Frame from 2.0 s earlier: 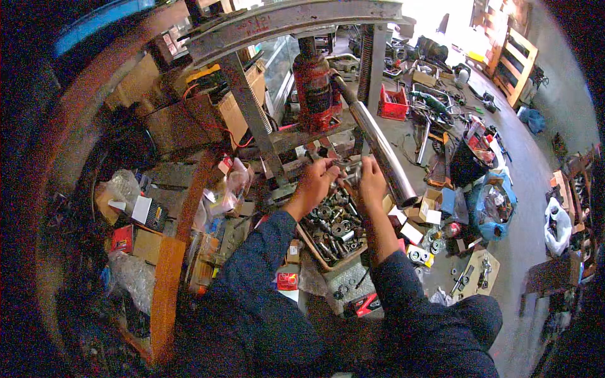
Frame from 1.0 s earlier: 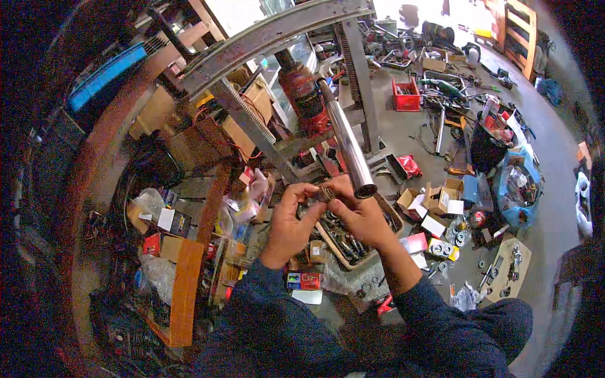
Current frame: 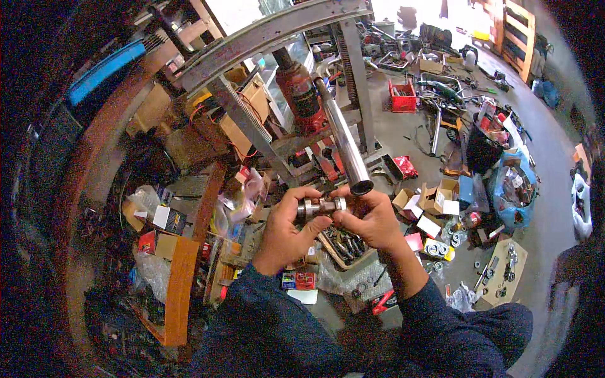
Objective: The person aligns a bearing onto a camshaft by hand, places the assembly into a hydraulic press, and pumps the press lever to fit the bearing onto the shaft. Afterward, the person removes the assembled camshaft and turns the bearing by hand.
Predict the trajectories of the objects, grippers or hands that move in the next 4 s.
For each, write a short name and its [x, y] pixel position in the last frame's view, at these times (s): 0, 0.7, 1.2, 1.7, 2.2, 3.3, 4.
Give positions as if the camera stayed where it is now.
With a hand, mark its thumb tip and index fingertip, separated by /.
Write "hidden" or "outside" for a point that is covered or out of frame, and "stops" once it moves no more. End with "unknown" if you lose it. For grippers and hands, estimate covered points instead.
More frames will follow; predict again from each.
steel camshaft with bearing: [320, 207] [320, 204] [325, 203] [328, 203] [327, 202] [334, 155] [332, 153]
left hand: [327, 214]/[317, 198] [325, 215]/[312, 192] [332, 212]/[317, 197] [333, 216]/[327, 197] [326, 204]/[327, 198] [336, 165]/[336, 166] [332, 165]/[320, 160]
right hand: [337, 214]/[337, 195] [340, 217]/[339, 199] [336, 214]/[336, 195] [338, 213]/[340, 195] [336, 204]/[334, 192] [335, 145]/[343, 141] [338, 155]/[337, 143]

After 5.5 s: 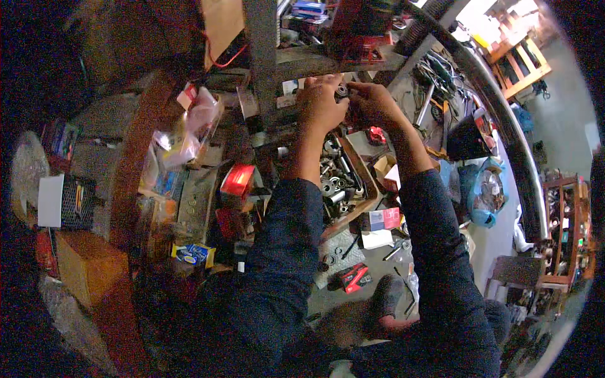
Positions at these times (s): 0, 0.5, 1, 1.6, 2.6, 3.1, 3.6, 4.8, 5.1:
red notched steel support plate: hidden hidden hidden hidden hidden [327, 92] hidden [339, 112] [339, 112]
red notched steel support plate: hidden hidden hidden hidden hidden [341, 93] hidden [350, 107] [350, 107]
left hand: [342, 99]/[337, 77] [343, 87]/[331, 78] [330, 80]/[320, 81] [336, 85]/[317, 74] [329, 90]/[331, 78] [317, 82]/[318, 78] [336, 88]/[330, 81] [336, 88]/[340, 80] [337, 89]/[342, 79]
right hand: [351, 97]/[350, 89] [337, 106]/[348, 101] [323, 109]/[338, 101] [325, 118]/[344, 112] [322, 108]/[335, 103] [322, 110]/[339, 107] [329, 119]/[356, 104] [335, 222]/[335, 219] [331, 225]/[331, 223]

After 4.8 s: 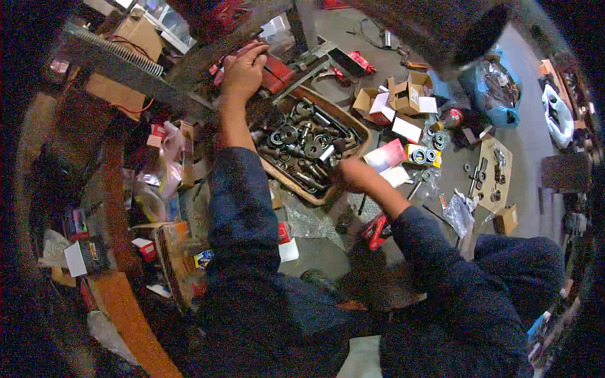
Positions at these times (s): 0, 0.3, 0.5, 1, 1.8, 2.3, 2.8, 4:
short steel pin: [416, 187] [416, 187] [416, 187] [416, 187] [323, 112] [220, 54] [219, 64] [237, 50]
left hand: [264, 57]/[265, 48] [264, 57]/[265, 46] [257, 61]/[254, 50] [254, 62]/[247, 55] [237, 65]/[237, 60] [251, 66]/[251, 51] [243, 62]/[242, 62] [254, 56]/[259, 53]
right hand: [338, 180]/[338, 176] [335, 185]/[336, 182] [347, 155]/[347, 151] [418, 129]/[419, 126] [409, 150]/[415, 151] [261, 56]/[261, 48] [307, 35]/[308, 34] [223, 27]/[242, 23]

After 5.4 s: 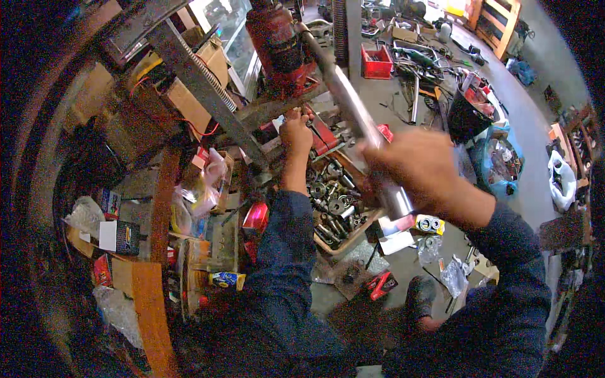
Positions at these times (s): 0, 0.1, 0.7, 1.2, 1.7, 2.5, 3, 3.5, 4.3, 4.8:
steel camshaft with bearing: [310, 122] [310, 122] [310, 122] [310, 122] [310, 122] [310, 122] [310, 122] [324, 141] [345, 171] [436, 172]
chrome pipe press lever: [359, 118] [395, 41] [394, 21] [355, 120] [360, 117] [358, 15] [377, 96] [365, 110] stops
short steel pin: [304, 113] [304, 112] [305, 113] [304, 114] [305, 114] [305, 114] [303, 115] [272, 126] hidden hidden
left hand: [303, 114]/[305, 114] [304, 114]/[306, 114] [305, 114]/[307, 112] [303, 118]/[304, 116] [304, 115]/[308, 115] [305, 119]/[307, 116] [305, 117]/[307, 114] [273, 129]/[282, 129] [341, 174]/[333, 164] [426, 169]/[424, 172]
right hand: [372, 157]/[362, 136] [399, 106]/[399, 86] [415, 35]/[426, 13] [379, 161]/[374, 139] [375, 173]/[363, 150] [382, 5]/outside [375, 138]/[376, 113] [359, 172]/[357, 162] [352, 168]/[354, 156] [444, 183]/[446, 168]

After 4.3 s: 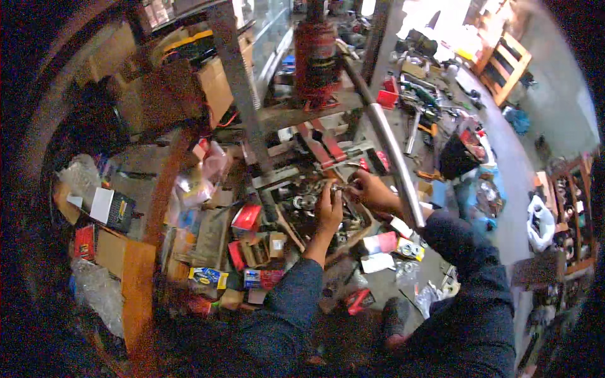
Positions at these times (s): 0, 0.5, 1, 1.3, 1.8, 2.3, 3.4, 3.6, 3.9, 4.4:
steel camshaft with bearing: [341, 188] [429, 199] [373, 179] [331, 138] [312, 143] [323, 133] [320, 142] [320, 143] [318, 136] [318, 135]
left hand: [338, 190]/[331, 179] [421, 196]/[419, 199] [380, 197]/[376, 176] [327, 153]/[326, 147] [311, 147]/[312, 146] [318, 142]/[313, 138] [323, 151]/[315, 153] [326, 150]/[316, 149] [320, 142]/[307, 126] [317, 138]/[314, 127]
right hand: [349, 186]/[352, 176] [438, 210]/[440, 197] [393, 177]/[393, 170] [355, 125]/[351, 139] [325, 136]/[319, 130] [328, 128]/[325, 124] [324, 141]/[319, 127] [326, 141]/[319, 128] [326, 140]/[322, 128] [329, 143]/[334, 144]

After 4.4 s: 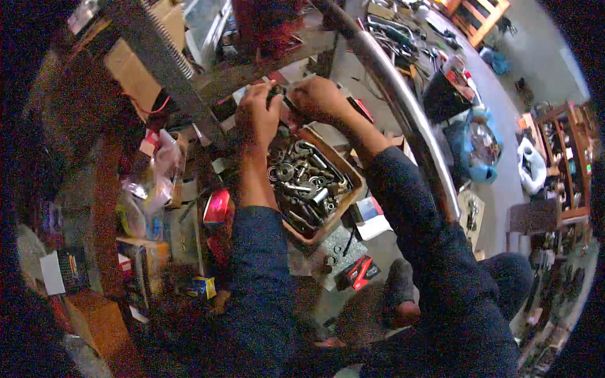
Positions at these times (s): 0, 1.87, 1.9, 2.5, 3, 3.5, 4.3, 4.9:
chrome pipe press lever: [408, 109] [408, 109] [408, 109] [408, 109] [408, 109] [408, 109] [430, 36] [401, 82]
short steel pin: hidden hidden hidden [258, 87] [271, 82] stops
left hand: [279, 96]/[274, 83] [272, 113]/[271, 105] [279, 115]/[280, 107] [260, 89]/[256, 90] [272, 83]/[268, 82] [275, 80]/[276, 80] [269, 87]/[267, 80] [269, 80]/[271, 80]
right hand: [296, 99]/[302, 100] [313, 176]/[314, 172] [315, 167]/[317, 161] [324, 79]/[326, 86] [285, 39]/[271, 58] [285, 16]/[280, 47] [447, 86]/[429, 44] [448, 157]/[429, 128]

